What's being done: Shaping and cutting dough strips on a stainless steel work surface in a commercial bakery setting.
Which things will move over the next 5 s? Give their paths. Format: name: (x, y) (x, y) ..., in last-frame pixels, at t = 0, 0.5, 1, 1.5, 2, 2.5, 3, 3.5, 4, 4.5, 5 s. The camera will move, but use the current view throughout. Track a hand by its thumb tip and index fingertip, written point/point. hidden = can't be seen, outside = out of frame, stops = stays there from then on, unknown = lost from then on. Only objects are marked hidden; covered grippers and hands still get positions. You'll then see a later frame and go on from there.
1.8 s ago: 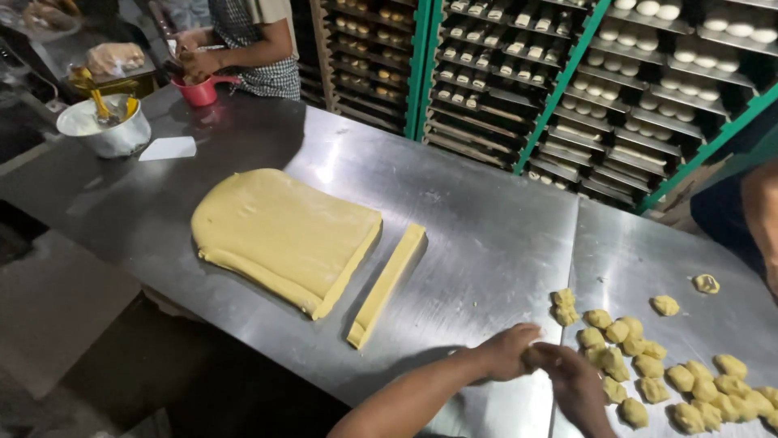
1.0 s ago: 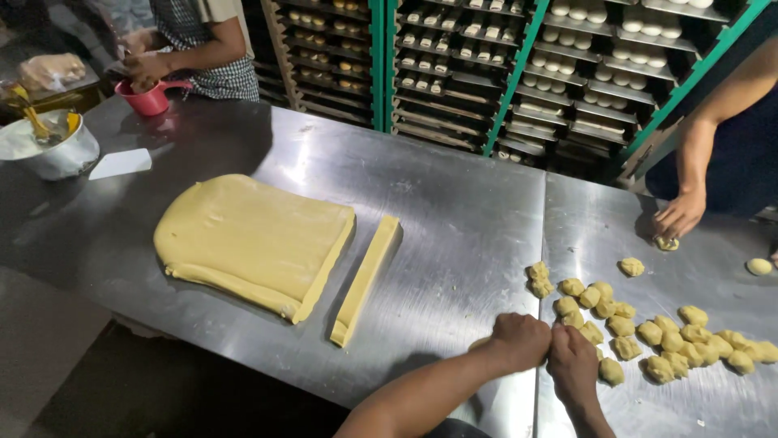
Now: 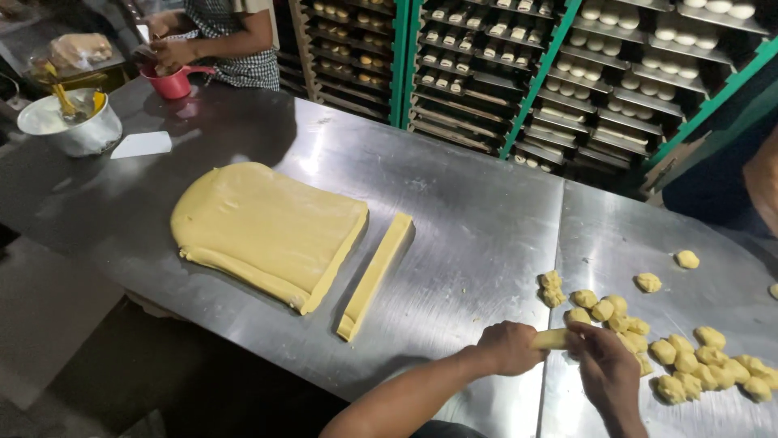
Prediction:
short yellow dough rope: (547, 339) (492, 347) (517, 341) (524, 361) (548, 377) (530, 379) (416, 352) (359, 366) (418, 355) hidden hidden
left hand: (549, 354)/(534, 351) (541, 361)/(535, 359) (504, 353)/(515, 321) (521, 370)/(508, 363) (541, 380)/(541, 381) (523, 381)/(514, 381) (433, 349)/(415, 361) (378, 360)/(360, 375) (437, 369)/(417, 345) (338, 353)/(333, 351) (327, 330)/(320, 333)
right hand: (574, 339)/(571, 328) (558, 336)/(553, 349) (542, 362)/(556, 341) (547, 364)/(553, 359) (564, 356)/(556, 363) (542, 367)/(535, 384) (565, 360)/(589, 340) (679, 345)/(703, 341) (479, 350)/(476, 326) (433, 324)/(435, 323) (385, 225)/(402, 214)

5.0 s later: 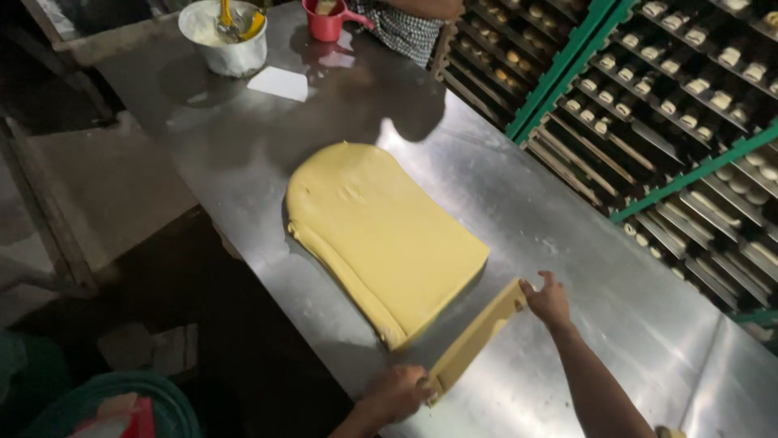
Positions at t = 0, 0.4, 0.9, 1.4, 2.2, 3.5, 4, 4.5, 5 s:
long yellow dough strip: (478, 337) (478, 335) (536, 412) outside outside outside outside outside outside
left hand: (434, 395)/(420, 387) (441, 384)/(432, 368) (454, 375)/(461, 348) outside outside/(468, 426) outside/(591, 435) outside outside outside
right hand: (518, 281)/(540, 273) (518, 290)/(539, 287) outside unknown

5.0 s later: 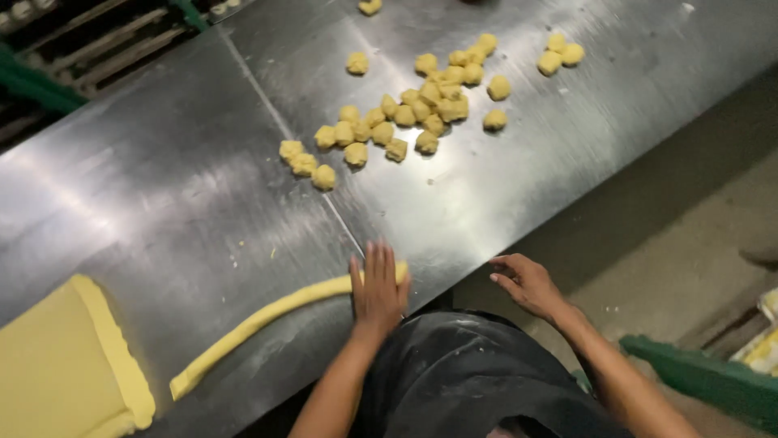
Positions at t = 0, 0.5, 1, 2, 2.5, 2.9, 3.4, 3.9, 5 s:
long yellow dough strip: (277, 309) (288, 309) (283, 329) (232, 363) (237, 334) (243, 348) (253, 358) (254, 357) (246, 371)
left hand: (408, 271)/(382, 242) (427, 223)/(388, 193) (395, 294)/(386, 277) (295, 312)/(294, 311) (244, 280)/(243, 290) (251, 322)/(246, 331) (240, 332)/(236, 342) (261, 351)/(231, 294) (265, 336)/(268, 341)
right hand: (494, 276)/(493, 262) (505, 267)/(504, 261) (390, 283)/(383, 261) (285, 293)/(299, 298) (378, 177)/(378, 173) unknown

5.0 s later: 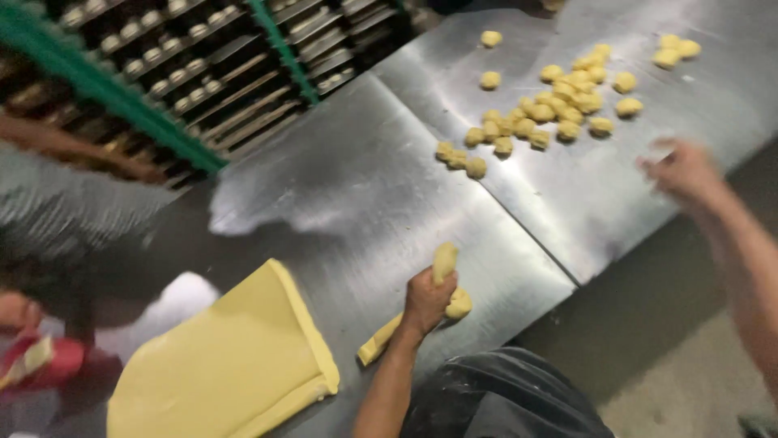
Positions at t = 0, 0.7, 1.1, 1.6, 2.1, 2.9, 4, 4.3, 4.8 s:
long yellow dough strip: (435, 307) (415, 293) (410, 288) (421, 282) (432, 270) (448, 290) stops
bunch of dough pieces: (559, 109) (559, 109) (559, 109) (559, 109) (559, 109) (559, 109) (559, 109) (613, 122) (605, 124)
small dough piece: hidden hidden hidden (472, 214) (522, 225) (608, 244) (679, 163) (640, 130) hidden
left hand: (458, 274)/(454, 283) (461, 245)/(452, 249) (459, 240)/(454, 243) (473, 235)/(467, 240) (508, 227)/(501, 232) (553, 263)/(542, 230) (537, 178)/(531, 183) (545, 157)/(543, 168) (572, 121)/(557, 139)
right hand: (650, 167)/(660, 155) (443, 225)/(439, 213) (447, 209)/(454, 213) (460, 210)/(467, 216) (493, 201)/(500, 205) (585, 251)/(589, 249) (676, 149)/(666, 147) (639, 112)/(629, 116) (577, 131)/(574, 130)

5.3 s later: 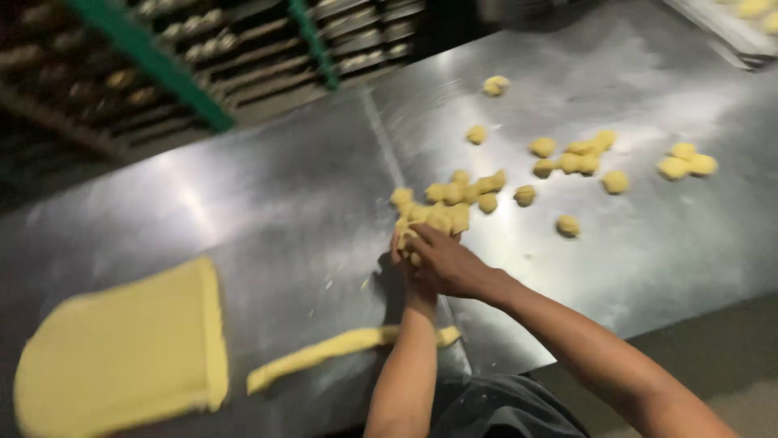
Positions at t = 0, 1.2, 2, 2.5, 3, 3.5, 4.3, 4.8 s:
bunch of dough pieces: (423, 231) (143, 230) (162, 231) stops
bunch of dough pieces: (467, 191) (467, 191) (472, 180) (435, 216) (417, 240) (217, 214) (234, 214) (234, 214)
small clump of dough pieces: (401, 200) (401, 200) (401, 200) (401, 200) (401, 200) (401, 200) (388, 220) (273, 281)
left hand: (395, 235)/(417, 220) (220, 270)/(229, 270) (354, 300)/(357, 297) (401, 227)/(403, 229) (378, 243)/(398, 225) (177, 229)/(201, 209) (319, 334)/(323, 326) (251, 272)/(262, 267)
right hand: (422, 273)/(408, 238) (555, 299)/(576, 281) (502, 168)/(519, 151) (427, 216)/(416, 196) (433, 283)/(413, 259) (480, 301)/(476, 276) (385, 235)/(383, 217) (408, 319)/(404, 300)

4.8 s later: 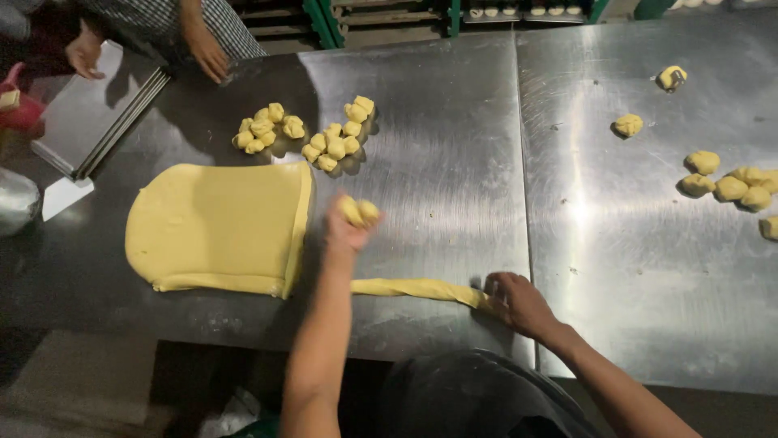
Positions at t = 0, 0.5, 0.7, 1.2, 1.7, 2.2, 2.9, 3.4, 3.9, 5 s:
long yellow dough strip: (413, 288) (415, 289) (417, 295) (535, 307) (558, 268) (542, 289) (532, 285) (560, 296) (562, 295) (534, 285)
left hand: (344, 196)/(354, 195) (361, 317)/(364, 273) (367, 299)/(366, 286) (468, 309)/(470, 289) (559, 253)/(533, 215) (548, 325)/(544, 277) (636, 334)/(628, 322) (712, 316)/(694, 307) (704, 298)/(681, 287) (598, 245)/(599, 233)
right hand: (489, 296)/(489, 276) (474, 315)/(468, 292) (483, 324)/(475, 308) (642, 354)/(650, 327) (632, 267)/(664, 237) (652, 345)/(666, 311) (673, 320)/(672, 302) (714, 283)/(712, 273) (703, 271)/(709, 262) (682, 304)/(691, 297)

